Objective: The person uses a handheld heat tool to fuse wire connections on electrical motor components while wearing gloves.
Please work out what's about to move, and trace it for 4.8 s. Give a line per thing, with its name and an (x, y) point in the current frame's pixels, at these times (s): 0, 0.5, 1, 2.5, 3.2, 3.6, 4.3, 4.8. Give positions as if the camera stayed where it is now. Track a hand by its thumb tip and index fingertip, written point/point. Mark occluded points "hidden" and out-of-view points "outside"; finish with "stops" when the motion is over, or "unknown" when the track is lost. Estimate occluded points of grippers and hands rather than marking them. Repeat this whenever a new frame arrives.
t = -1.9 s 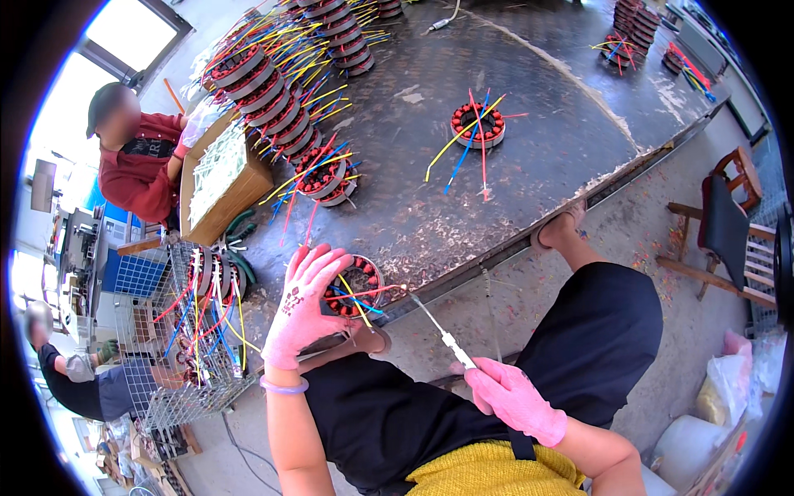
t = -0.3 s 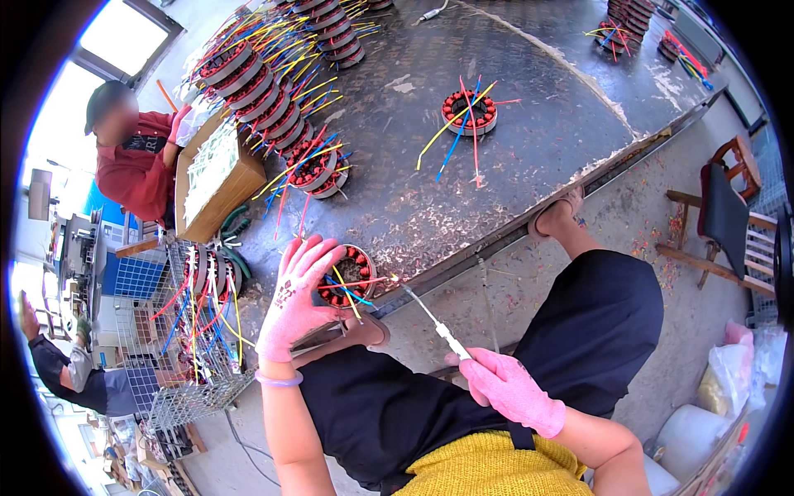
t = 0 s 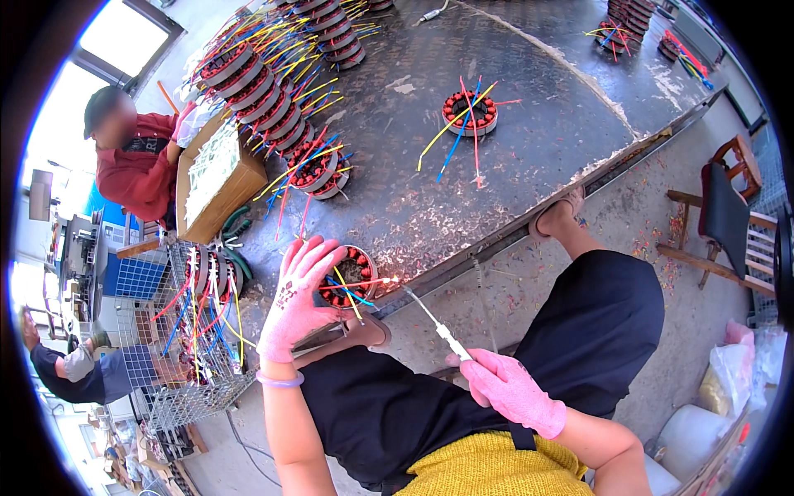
white-handled gas torch: (447, 336) (449, 334) (446, 336) hidden (444, 335) (446, 334) (488, 319) (494, 311)
red-wound motor stator with wires: (346, 278) (347, 278) hidden (345, 277) (344, 277) (345, 278) (344, 280) (337, 292)

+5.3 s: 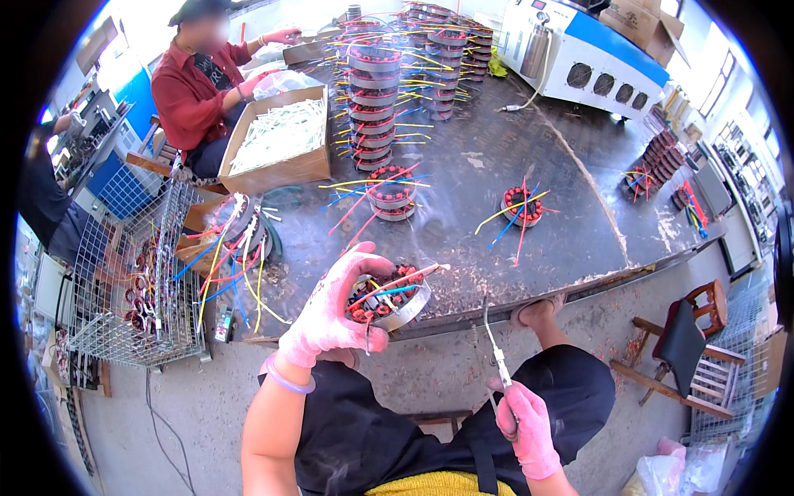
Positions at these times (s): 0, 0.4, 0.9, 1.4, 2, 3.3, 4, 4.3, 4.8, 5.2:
white-handled gas torch: (500, 361) (499, 361) (498, 361) (494, 364) (498, 363) (537, 350) (556, 350) (567, 350) (564, 358) (507, 363)
red-wound motor stator with wires: (388, 299) (389, 298) (387, 293) (384, 278) (385, 277) (380, 180) (394, 170) stops
red-wound motor stator with wires: (522, 207) (522, 207) (522, 207) (522, 207) (522, 207) (522, 207) (522, 207) (517, 207) (486, 236) (366, 291)
left hand: (388, 350)/(386, 270) (389, 346)/(384, 268) (393, 341)/(377, 262) (402, 319)/(377, 247) (402, 318)/(379, 247) (390, 212)/(371, 155) (412, 211)/(409, 144) (524, 228)/(495, 181) (493, 271)/(483, 198) (375, 324)/(374, 256)
right hand: (512, 388)/(488, 384) (511, 388)/(488, 384) (510, 388)/(488, 387) (504, 394)/(484, 388) (509, 391)/(486, 390) (547, 377)/(522, 376) (562, 378)/(538, 375) (574, 377)/(550, 372) (569, 387)/(547, 381) (518, 392)/(496, 387)

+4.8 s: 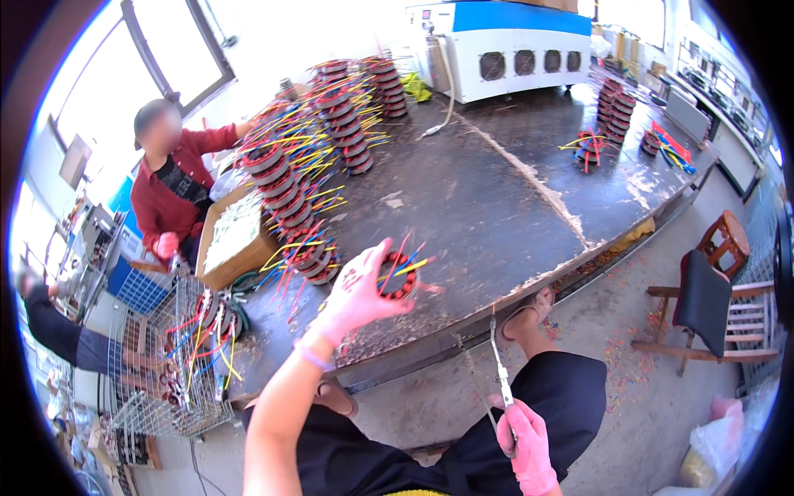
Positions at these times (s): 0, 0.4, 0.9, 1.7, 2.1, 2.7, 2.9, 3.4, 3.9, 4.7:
white-handled gas torch: (504, 377) (433, 392) (430, 396) (424, 397) (405, 413) (392, 414) stops
red-wound motor stator with wires: (392, 277) (306, 347) (305, 351) (304, 347) (305, 348) (309, 346) stops
left hand: (409, 306)/(385, 241) (323, 372)/(307, 317) (345, 378)/(339, 326) (345, 395)/(355, 358) (320, 373)/(303, 319) unknown
right hand: (511, 407)/(491, 403) (446, 419)/(432, 416) (438, 422)/(429, 421) (434, 423)/(424, 421) (414, 438)/(406, 434) (400, 437)/(392, 435) stops

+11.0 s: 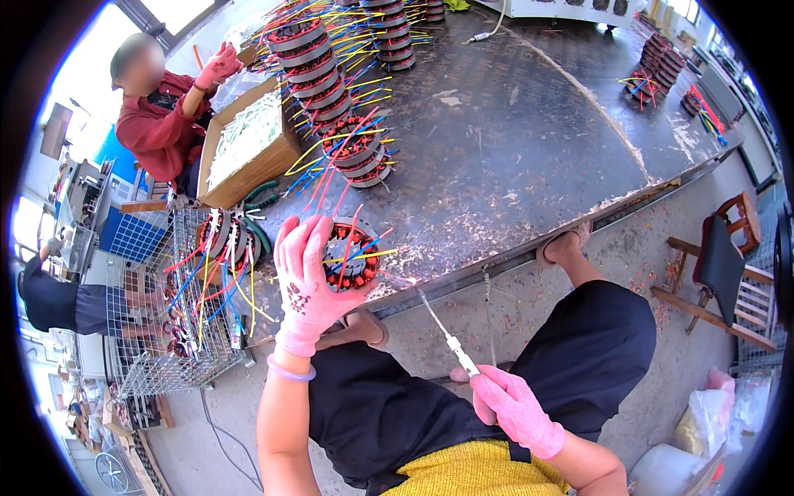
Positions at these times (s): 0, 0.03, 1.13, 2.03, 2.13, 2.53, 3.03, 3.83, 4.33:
red-wound motor stator with wires: (346, 255) (346, 256) (359, 270) stops
left hand: (362, 278)/(328, 216) (362, 278)/(327, 217) (369, 306)/(351, 232) (372, 311)/(366, 236) (372, 309)/(365, 235) stops
right hand: (475, 378)/(452, 376) (475, 378)/(452, 376) (486, 376)/(468, 371) (472, 371)/(457, 369) (472, 372)/(457, 370) (471, 373)/(455, 372) stops

